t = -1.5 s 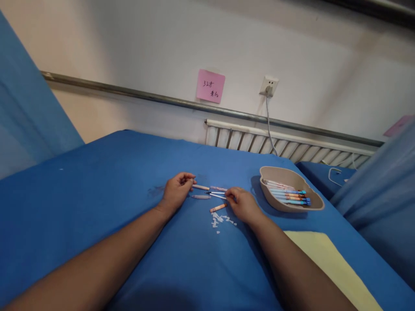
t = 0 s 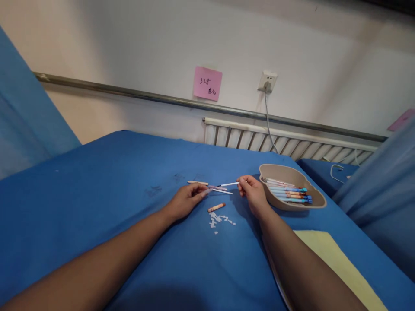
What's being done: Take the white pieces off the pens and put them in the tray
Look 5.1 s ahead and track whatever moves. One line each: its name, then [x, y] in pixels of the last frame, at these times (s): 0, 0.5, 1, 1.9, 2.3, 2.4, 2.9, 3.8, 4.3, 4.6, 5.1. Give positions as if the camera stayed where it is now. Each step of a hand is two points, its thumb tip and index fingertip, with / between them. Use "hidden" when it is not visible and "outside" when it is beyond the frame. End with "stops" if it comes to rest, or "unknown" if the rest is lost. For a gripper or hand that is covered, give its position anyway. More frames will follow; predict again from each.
translucent pink lower pen barrel: [202, 193] [204, 195] [206, 200] [201, 191] [201, 191] [201, 192] [202, 191] [203, 189] stops
white pen refill: [229, 184] [225, 188] [214, 197] [209, 181] [209, 181] [209, 182] [211, 183] [210, 181] [205, 177] [205, 178] [210, 181]
orange patterned upper pen barrel: [217, 207] [217, 207] [217, 207] [215, 209] [215, 204] [217, 198] [227, 185] [238, 184] [227, 194] [226, 194] [224, 198]
left hand: [210, 193]/[211, 193] [210, 194]/[212, 195] [212, 201]/[215, 199] [205, 188]/[208, 188] [205, 189]/[207, 188] [205, 189]/[207, 188] [207, 191]/[209, 188] [205, 189]/[206, 187] [202, 186]/[205, 185] [203, 187]/[205, 185] [205, 188]/[205, 188]
right hand: [240, 178]/[238, 182] [235, 181]/[234, 186] [219, 195]/[212, 194] [216, 211]/[213, 206] [215, 205]/[215, 201] [217, 200]/[217, 195] [231, 186]/[228, 183] [241, 179]/[242, 185] [227, 188]/[231, 194] [228, 187]/[230, 194] [227, 191]/[228, 196]

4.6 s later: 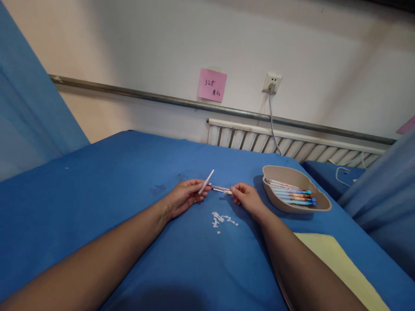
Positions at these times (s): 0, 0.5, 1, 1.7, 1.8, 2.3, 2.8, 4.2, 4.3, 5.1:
translucent pink lower pen barrel: [203, 187] [204, 186] [206, 185] [205, 186] [205, 187] [206, 186] [205, 188] [209, 192] [209, 193] [205, 192]
white pen refill: [209, 177] [213, 180] [214, 179] [214, 180] [214, 181] [215, 182] [214, 183] hidden hidden hidden
pink patterned upper pen barrel: [221, 187] [221, 187] [221, 187] [220, 192] [220, 193] [231, 179] [228, 182] [220, 191] stops
orange patterned upper pen barrel: [230, 193] [228, 196] [229, 201] stops
left hand: [206, 186]/[208, 185] [208, 187]/[208, 187] [208, 186]/[208, 185] [209, 187]/[209, 186] [210, 187]/[209, 187] [209, 187]/[208, 186] [208, 188]/[209, 186] [211, 190]/[213, 190] [211, 191]/[211, 192] [213, 195]/[211, 188]
right hand: [231, 187]/[233, 194] [230, 191]/[231, 196] [225, 191]/[223, 187] [223, 194]/[224, 190] [223, 195]/[223, 193] [234, 182]/[232, 183] [233, 185]/[229, 185] [224, 193]/[220, 193] stops

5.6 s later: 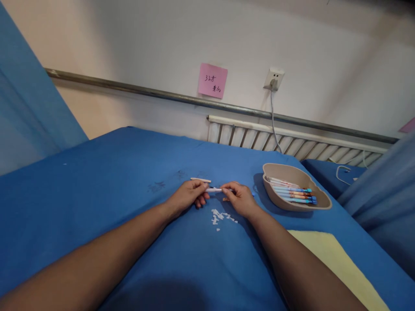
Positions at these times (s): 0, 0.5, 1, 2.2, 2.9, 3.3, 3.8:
translucent pink lower pen barrel: [209, 190] [207, 190] [207, 189] [275, 178] hidden hidden hidden
pink patterned upper pen barrel: [220, 190] [220, 189] [224, 190] [285, 182] hidden hidden hidden
white pen refill: [220, 192] [220, 192] [220, 192] [220, 192] [220, 192] [223, 193] [230, 189]
left hand: [211, 187]/[211, 187] [212, 192]/[210, 190] [212, 195]/[211, 189] [211, 189]/[212, 185] [198, 182]/[201, 174] [203, 186]/[203, 186] [210, 182]/[209, 183]
right hand: [223, 190]/[219, 190] [223, 190]/[220, 191] [222, 192]/[220, 189] [288, 181]/[283, 180] [231, 193]/[227, 188] [231, 195]/[229, 192] [231, 197]/[232, 192]

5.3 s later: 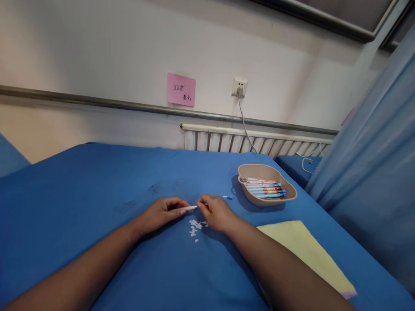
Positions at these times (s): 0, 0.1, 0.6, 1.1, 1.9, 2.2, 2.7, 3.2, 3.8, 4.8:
peach lower pen barrel: [187, 208] [186, 210] [189, 211] [180, 200] [184, 203] [186, 205] [179, 209] [184, 206] [187, 211] [182, 208]
white pen refill: [195, 206] [195, 208] [200, 207] [190, 189] [194, 195] [197, 199] [197, 207] [197, 202] hidden hidden
orange patterned upper pen barrel: [197, 216] [197, 216] [205, 215] [210, 215] [205, 199] [205, 198] [201, 203] [203, 201] [198, 207] [198, 208]
left hand: [187, 211]/[191, 210] [189, 213]/[193, 213] [191, 213]/[197, 206] [185, 200]/[187, 200] [187, 205]/[189, 203] [189, 207]/[190, 206] [189, 210]/[191, 209] [188, 208]/[190, 207] [190, 212]/[192, 212] [192, 209]/[189, 207]
right hand: [198, 205]/[196, 207] [194, 208]/[193, 207] [205, 194]/[195, 192] [215, 218]/[216, 213] [210, 195]/[210, 192] [208, 194]/[209, 195] [206, 202]/[204, 202] [208, 200]/[208, 200] [203, 207]/[201, 207] [202, 207]/[201, 208]

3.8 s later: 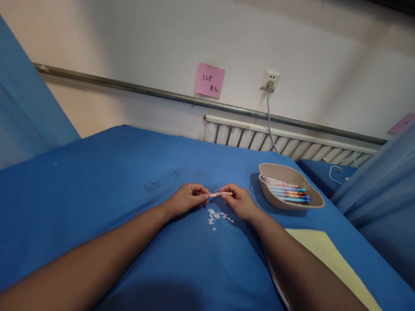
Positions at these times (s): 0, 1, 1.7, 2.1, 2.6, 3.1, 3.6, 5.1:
peach lower pen barrel: [209, 196] [204, 192] [206, 193] [205, 194] [200, 179] [200, 182] [204, 187] [207, 195]
orange patterned upper pen barrel: [225, 194] [225, 194] [226, 194] [226, 194] [212, 170] [208, 172] [214, 181] [220, 191]
small blue pen clicker: hidden hidden hidden hidden hidden [245, 189] [230, 180] [229, 187]
left hand: [211, 198]/[211, 198] [213, 195]/[209, 193] [213, 196]/[211, 192] [213, 199]/[214, 195] [205, 180]/[208, 183] [206, 186]/[205, 185] [207, 190]/[210, 190] [212, 198]/[216, 200]
right hand: [222, 196]/[220, 195] [221, 196]/[219, 196] [222, 196]/[219, 195] [221, 197]/[218, 195] [241, 185]/[241, 186] [254, 194]/[250, 191] [232, 184]/[230, 180] [229, 185]/[229, 191]

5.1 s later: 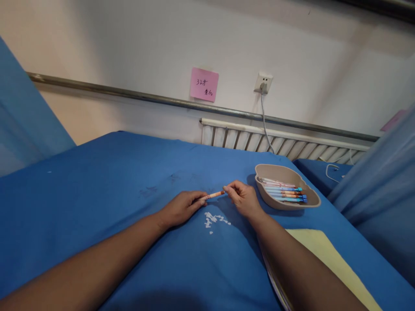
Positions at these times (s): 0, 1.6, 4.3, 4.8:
left hand: [208, 201]/[212, 203] [209, 201]/[211, 203] [241, 180]/[241, 179] [201, 184]/[196, 192]
right hand: [225, 188]/[225, 194] [245, 177]/[236, 197] [227, 184]/[227, 184] [230, 185]/[229, 192]

